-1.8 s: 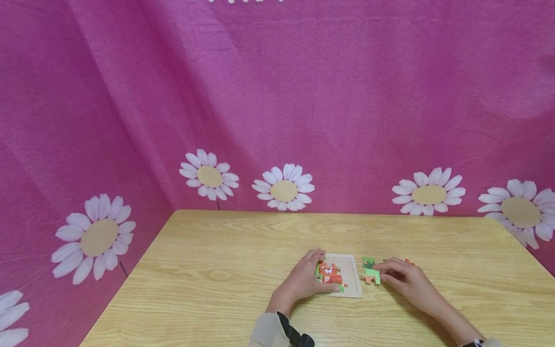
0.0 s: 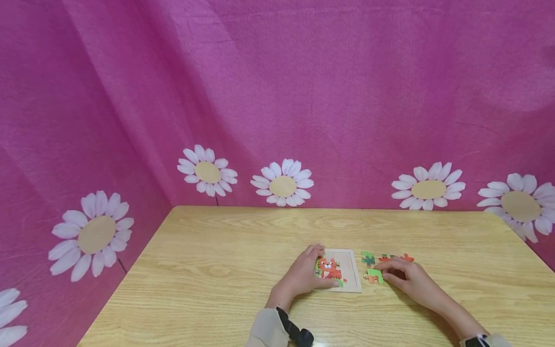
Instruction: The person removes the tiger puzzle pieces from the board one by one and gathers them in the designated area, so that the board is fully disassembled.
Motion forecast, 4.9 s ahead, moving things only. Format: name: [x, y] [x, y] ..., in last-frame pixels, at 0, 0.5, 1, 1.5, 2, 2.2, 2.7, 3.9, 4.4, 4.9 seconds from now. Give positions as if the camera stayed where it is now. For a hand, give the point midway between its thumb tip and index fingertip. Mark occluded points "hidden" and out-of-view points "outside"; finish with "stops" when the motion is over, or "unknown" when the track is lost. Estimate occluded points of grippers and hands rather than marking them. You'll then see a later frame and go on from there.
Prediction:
orange tiger face puzzle piece: [333, 267] [333, 267] [333, 267] [333, 267] [333, 267] [334, 267] [334, 267] [335, 267] [344, 268] [358, 271]
right hand: [377, 267] [375, 265] [355, 263] [340, 261] [334, 261] [334, 261] [334, 260] [338, 257] [346, 257] [359, 259]

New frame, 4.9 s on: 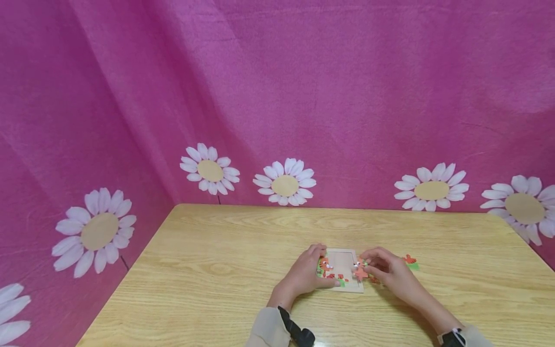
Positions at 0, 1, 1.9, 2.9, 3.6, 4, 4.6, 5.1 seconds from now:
orange tiger face puzzle piece: [360, 272] [387, 274] [398, 278] stops
right hand: [361, 259] [387, 262] [398, 265] [398, 266] [397, 265] [390, 265] [361, 267] [342, 271]

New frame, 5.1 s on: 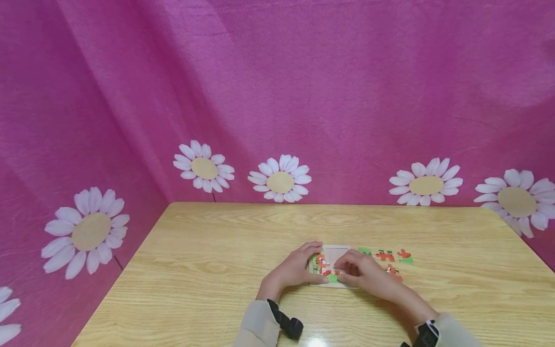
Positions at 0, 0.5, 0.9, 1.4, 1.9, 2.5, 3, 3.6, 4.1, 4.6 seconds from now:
green puzzle piece with tiger legs: [332, 277] [331, 276] [331, 277] [332, 276] [334, 276] [336, 276] [345, 276] [364, 275] [385, 276] [401, 275]
right hand: [338, 268] [334, 270] [334, 270] [334, 271] [335, 269] [336, 266] [345, 265] [364, 265] [385, 265] [399, 264]

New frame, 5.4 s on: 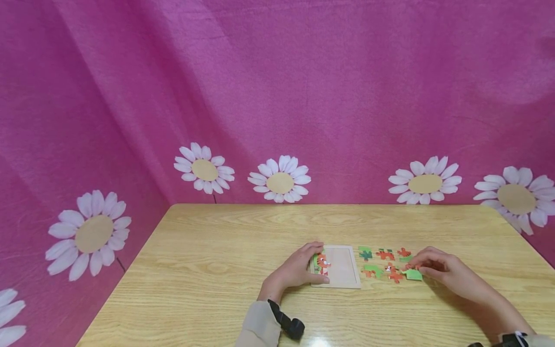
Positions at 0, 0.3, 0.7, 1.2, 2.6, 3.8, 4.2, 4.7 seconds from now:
right hand: [410, 262] [411, 263] [410, 262] [410, 263] [326, 253] [327, 250] stops

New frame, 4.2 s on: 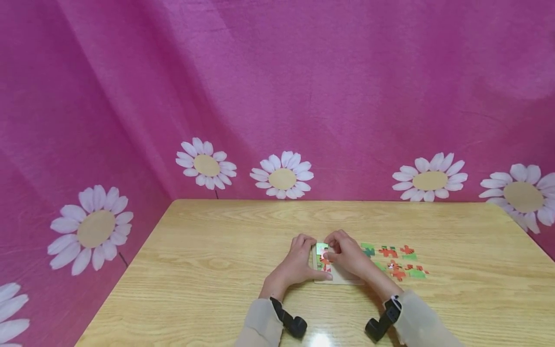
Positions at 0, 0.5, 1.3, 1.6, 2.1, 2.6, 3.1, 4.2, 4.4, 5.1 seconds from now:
green corner puzzle piece with tiger ear: [323, 251] [323, 250] [326, 249] [333, 252] [349, 260] [368, 271] [380, 284] [380, 288] [379, 289] [380, 293]
right hand: [326, 245] [328, 244] [331, 243] [337, 246] [353, 253] [370, 263] [383, 274] [383, 278] [382, 279] [373, 274]

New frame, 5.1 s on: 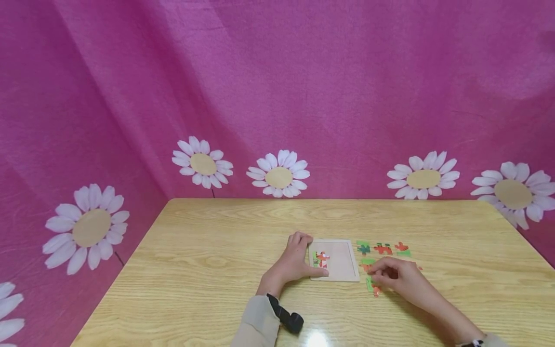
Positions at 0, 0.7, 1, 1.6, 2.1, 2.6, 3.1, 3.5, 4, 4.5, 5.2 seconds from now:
green edge puzzle piece with tiger cheek: [321, 256] [321, 256] [321, 256] [321, 256] [320, 256] [320, 256] [320, 256] [319, 256] [328, 258] [339, 262] [364, 270]
right hand: [369, 271] [338, 255] [327, 252] [324, 251] [324, 251] [326, 251] [325, 250] [326, 249] [333, 252] [345, 257] [367, 264]

